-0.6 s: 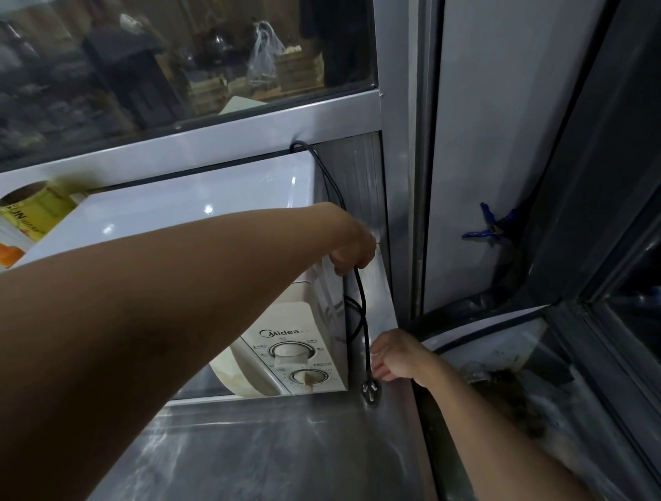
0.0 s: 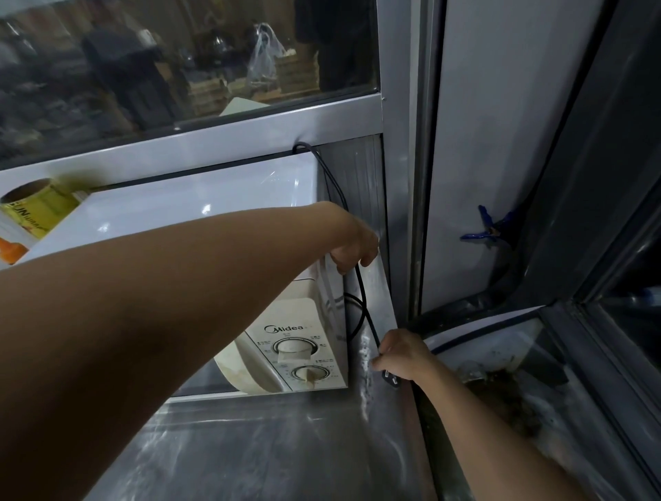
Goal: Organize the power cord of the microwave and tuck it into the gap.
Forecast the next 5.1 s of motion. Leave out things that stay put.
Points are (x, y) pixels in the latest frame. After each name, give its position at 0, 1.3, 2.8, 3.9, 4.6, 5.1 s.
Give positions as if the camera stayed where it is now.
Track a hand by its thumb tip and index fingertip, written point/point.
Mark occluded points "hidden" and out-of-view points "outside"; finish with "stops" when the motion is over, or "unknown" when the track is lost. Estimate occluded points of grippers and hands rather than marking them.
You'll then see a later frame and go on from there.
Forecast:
black power cord with plug: (362, 287) (355, 313) (358, 298) (361, 292) (358, 283) (358, 279)
left hand: (349, 263)/(372, 251) (358, 287)/(350, 281) (366, 277)/(356, 267) (374, 271)/(366, 259) (375, 262)/(367, 251) (374, 254)/(363, 247)
right hand: (368, 365)/(386, 364) (358, 417)/(360, 402) (367, 383)/(372, 364) (384, 371)/(392, 343) (377, 351)/(370, 332) (366, 337)/(363, 321)

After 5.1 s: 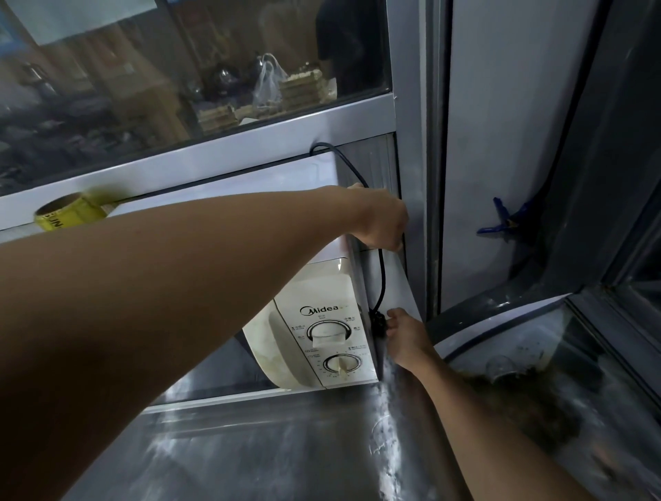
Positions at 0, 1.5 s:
black power cord with plug: (382, 271) (378, 248)
left hand: (400, 239)/(387, 236) (376, 205)/(370, 206)
right hand: (392, 332)/(387, 318) (409, 283)/(405, 273)

